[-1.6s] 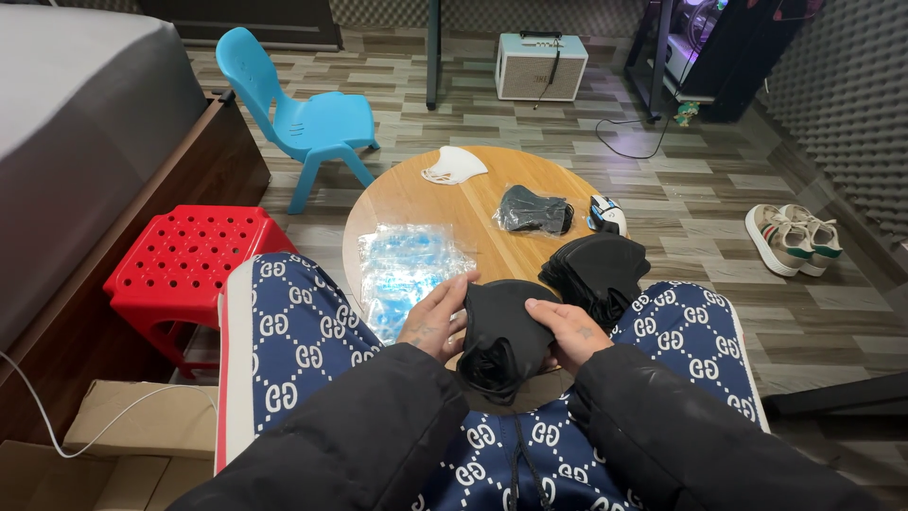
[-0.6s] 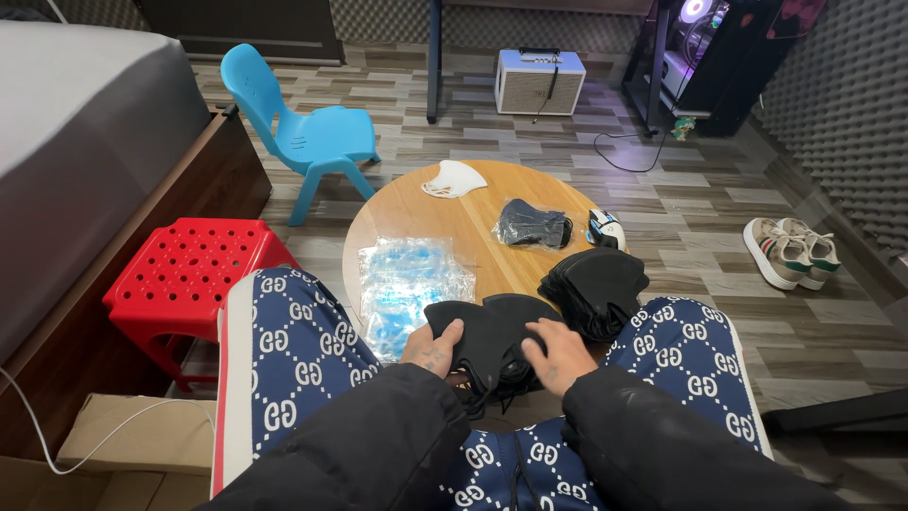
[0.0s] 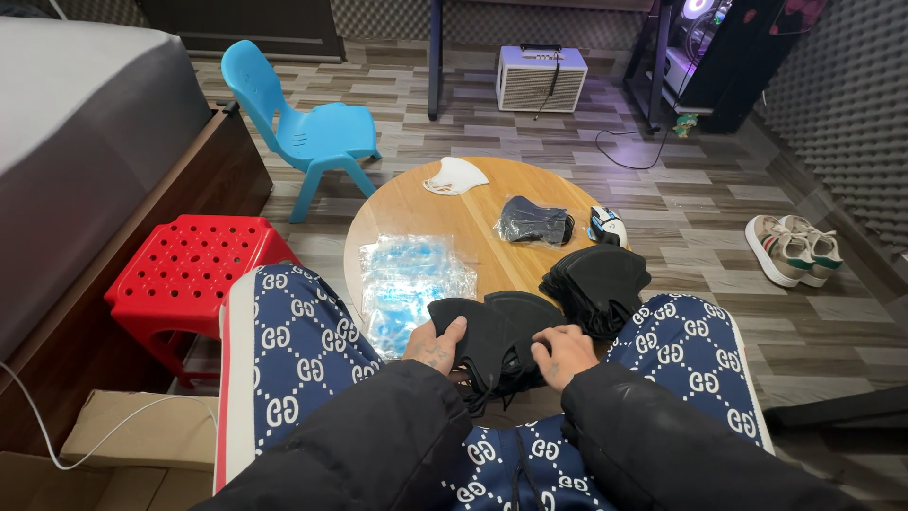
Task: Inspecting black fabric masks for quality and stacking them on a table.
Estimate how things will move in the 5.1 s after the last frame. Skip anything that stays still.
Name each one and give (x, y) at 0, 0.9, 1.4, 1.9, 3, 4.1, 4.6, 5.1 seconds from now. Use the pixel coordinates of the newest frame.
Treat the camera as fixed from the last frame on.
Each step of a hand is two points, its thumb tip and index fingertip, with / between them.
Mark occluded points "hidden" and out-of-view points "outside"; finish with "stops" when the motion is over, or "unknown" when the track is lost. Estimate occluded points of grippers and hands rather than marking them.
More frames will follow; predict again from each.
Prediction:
bunch of black fabric masks: (475, 335) (471, 336) (449, 322) (468, 329) (504, 344) (474, 332) stops
black fabric mask: (528, 321) (525, 328) (534, 308) (498, 338) hidden hidden hidden hidden
left hand: (464, 315)/(445, 321) (460, 312)/(443, 320) (440, 300)/(420, 310) (472, 309)/(459, 311) (468, 294)/(475, 290) (462, 311)/(441, 321) (462, 311)/(438, 320) (470, 310)/(443, 318)
right hand: (535, 346)/(536, 342) (554, 333)/(562, 323) (562, 307)/(560, 300) (527, 326)/(530, 318) (530, 316)/(520, 331) (532, 330)/(531, 324) (525, 364)/(532, 334) (534, 352)/(536, 341)

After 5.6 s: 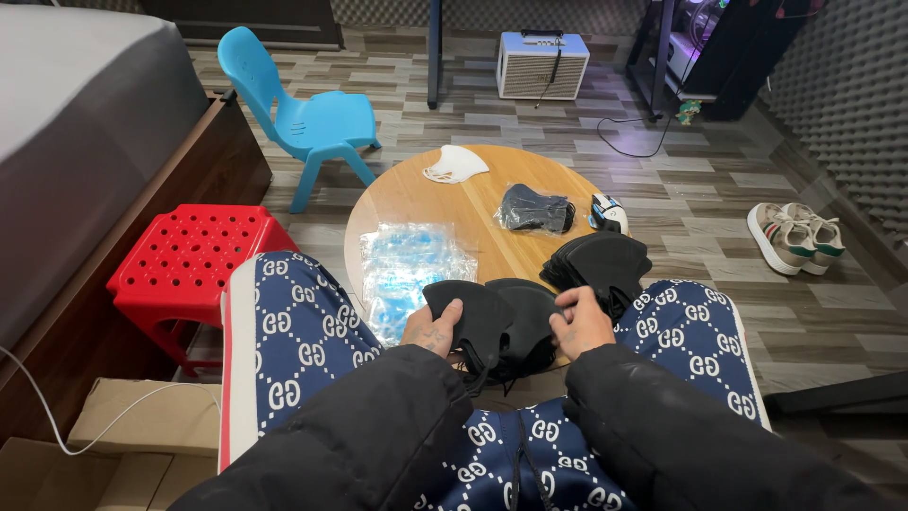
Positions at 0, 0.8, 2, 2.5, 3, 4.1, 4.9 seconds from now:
bunch of black fabric masks: (470, 317) (473, 317) (504, 331) (505, 332) (484, 322) (476, 318) (470, 313)
black fabric mask: (526, 314) (499, 325) hidden hidden hidden hidden hidden
left hand: (463, 295)/(438, 306) (480, 300)/(466, 304) (481, 280)/(477, 280) (466, 275)/(481, 277) (475, 304)/(456, 316) (468, 301)/(444, 309) (461, 294)/(439, 306)
right hand: (556, 318)/(561, 305) (529, 317)/(530, 311) (528, 300)/(523, 312) (529, 300)/(518, 306) (530, 300)/(524, 303) (534, 346)/(536, 335) (568, 309)/(568, 300)

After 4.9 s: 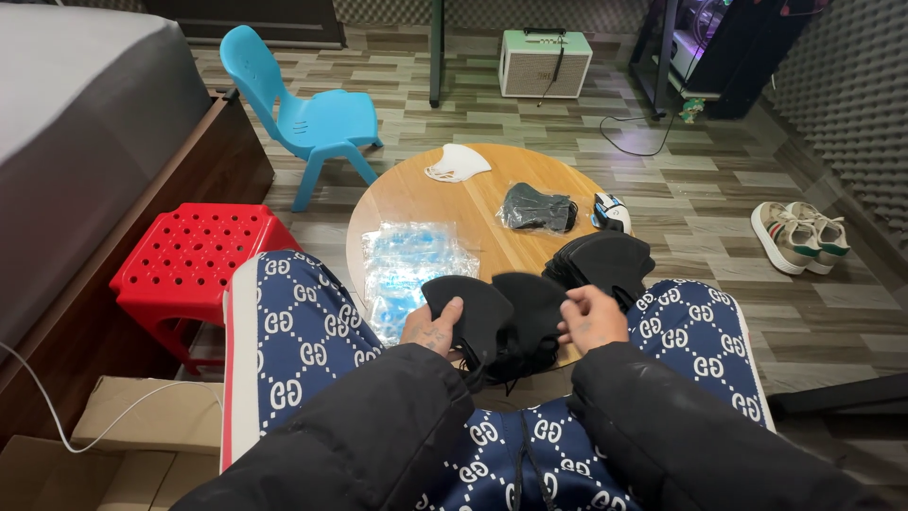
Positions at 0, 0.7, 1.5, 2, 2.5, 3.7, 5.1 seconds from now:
bunch of black fabric masks: (470, 312) (472, 309) (493, 324) (498, 331) (502, 333) (474, 318) (475, 319)
black fabric mask: (529, 307) (498, 323) hidden hidden hidden hidden hidden
left hand: (461, 293)/(439, 305) (473, 304)/(461, 301) (467, 279)/(459, 298) (493, 294)/(473, 302) (468, 278)/(481, 273) (466, 302)/(446, 311) (470, 304)/(449, 311)
right hand: (568, 308)/(568, 299) (531, 310)/(528, 305) (532, 303)/(528, 302) (526, 295)/(523, 303) (530, 298)/(520, 311) (531, 325)/(534, 308) (558, 325)/(570, 309)

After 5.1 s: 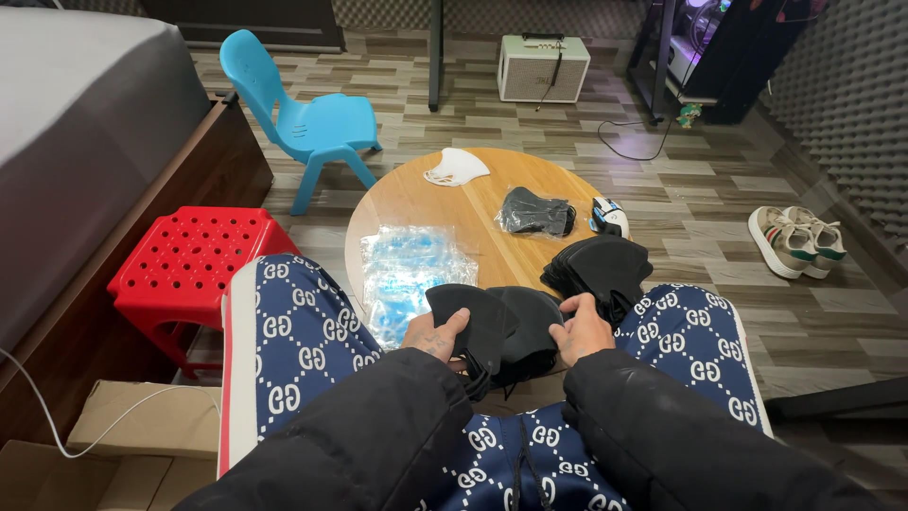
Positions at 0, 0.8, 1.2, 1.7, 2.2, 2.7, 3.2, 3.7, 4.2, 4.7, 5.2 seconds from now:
bunch of black fabric masks: (474, 322) (449, 306) (469, 312) (499, 330) (503, 337) (504, 337) (500, 343) (465, 314) (457, 309) (459, 311) (443, 306)
black fabric mask: (529, 321) (545, 298) (498, 331) hidden hidden hidden hidden hidden hidden hidden hidden
black fabric mask: hidden hidden hidden hidden hidden hidden hidden (522, 314) (522, 314) (522, 321) (547, 286)
left hand: (469, 306)/(447, 314) (445, 289)/(420, 302) (472, 306)/(462, 308) (477, 266)/(468, 296) (470, 277)/(478, 281) (465, 277)/(487, 280) (517, 318)/(492, 318) (454, 294)/(437, 305) (448, 292)/(435, 302) (453, 293)/(439, 303) (440, 287)/(416, 299)
right hand: (556, 328)/(568, 312) (575, 293)/(576, 285) (525, 310)/(530, 312) (528, 304)/(536, 298) (523, 301)/(513, 312) (522, 303)/(513, 313) (515, 297)/(510, 315) (539, 328)/(528, 318) (527, 358)/(527, 337) (542, 344)/(546, 343) (578, 294)/(574, 288)

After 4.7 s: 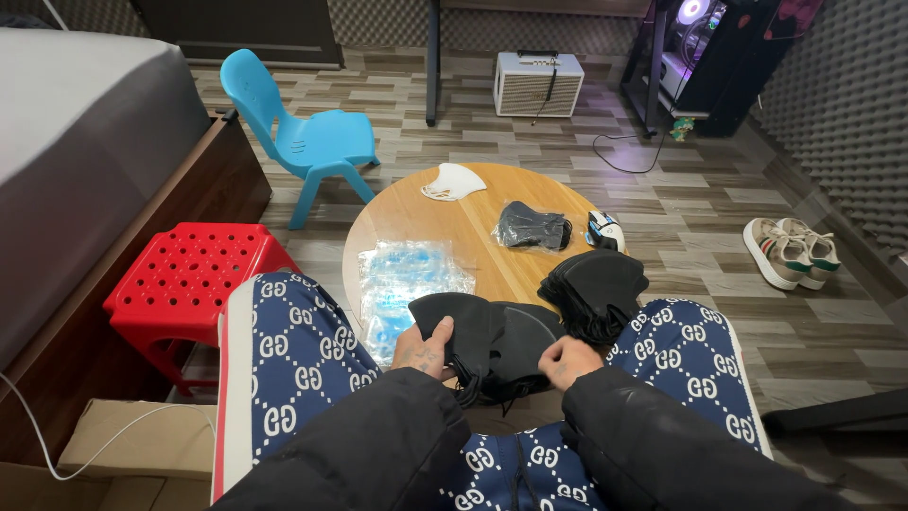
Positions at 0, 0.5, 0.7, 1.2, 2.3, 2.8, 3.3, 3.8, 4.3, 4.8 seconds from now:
bunch of black fabric masks: (458, 331) (443, 325) (450, 325) (473, 340) (503, 356) (507, 361) (499, 354) (513, 341) stops
black fabric mask: (522, 338) (546, 304) (507, 339) (498, 346) hidden hidden hidden hidden hidden hidden
left hand: (452, 313)/(438, 322) (439, 307)/(415, 318) (456, 315)/(435, 322) (473, 326)/(456, 323) (459, 295)/(473, 293) (469, 304)/(484, 302) (494, 332)/(475, 332) (434, 323)/(413, 325) (412, 334)/(390, 328) (411, 354)/(403, 339)
right hand: (542, 361)/(546, 360) (578, 312)/(573, 305) (543, 328)/(534, 321) (523, 332)/(531, 337) (528, 321)/(518, 331) (528, 319)/(521, 337) (530, 309)/(527, 317) (531, 324)/(534, 328) stops

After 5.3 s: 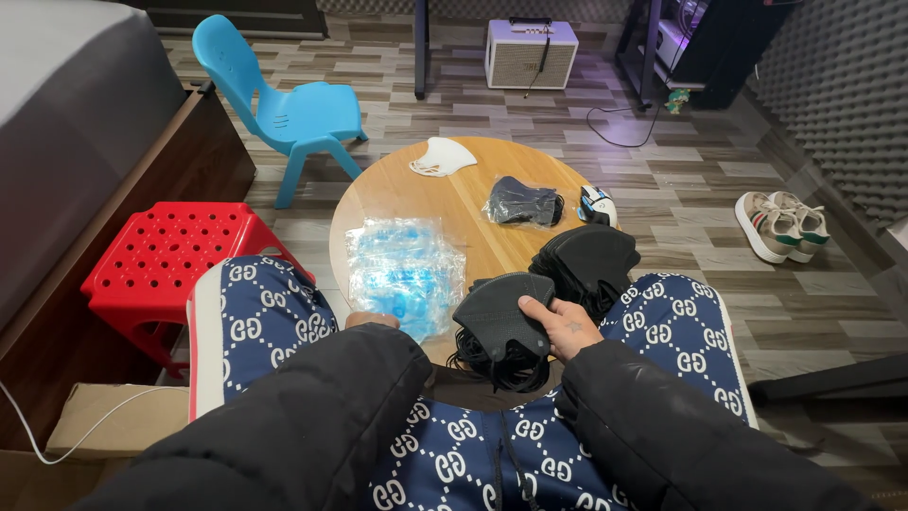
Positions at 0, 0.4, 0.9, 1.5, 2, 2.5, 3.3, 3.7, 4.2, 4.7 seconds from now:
bunch of black fabric masks: (504, 319) (505, 323) (513, 328) (515, 326) (541, 265) (542, 265) (501, 325) (502, 315) (496, 307) (467, 286)
clear plastic bag: (404, 287) (412, 283) (450, 283) (459, 296) (476, 309) (475, 307) (483, 329) (495, 316) (497, 307) (473, 286)
left hand: (392, 333)/(397, 324) (400, 293)/(392, 280) (450, 305)/(440, 278) (434, 273)/(430, 276) (462, 290)/(457, 283) (472, 294)/(464, 281) (494, 300)/(486, 275) (466, 263)/(438, 226) (479, 287)/(469, 284) (453, 257)/(429, 260)
right hand: (522, 300)/(527, 304) (520, 298)/(533, 299) (534, 296)/(535, 302) (523, 304)/(527, 295) (549, 244)/(544, 235) (550, 244)/(544, 241) (515, 307)/(510, 303) (527, 310)/(527, 310) (517, 296)/(532, 313) (580, 269)/(571, 272)

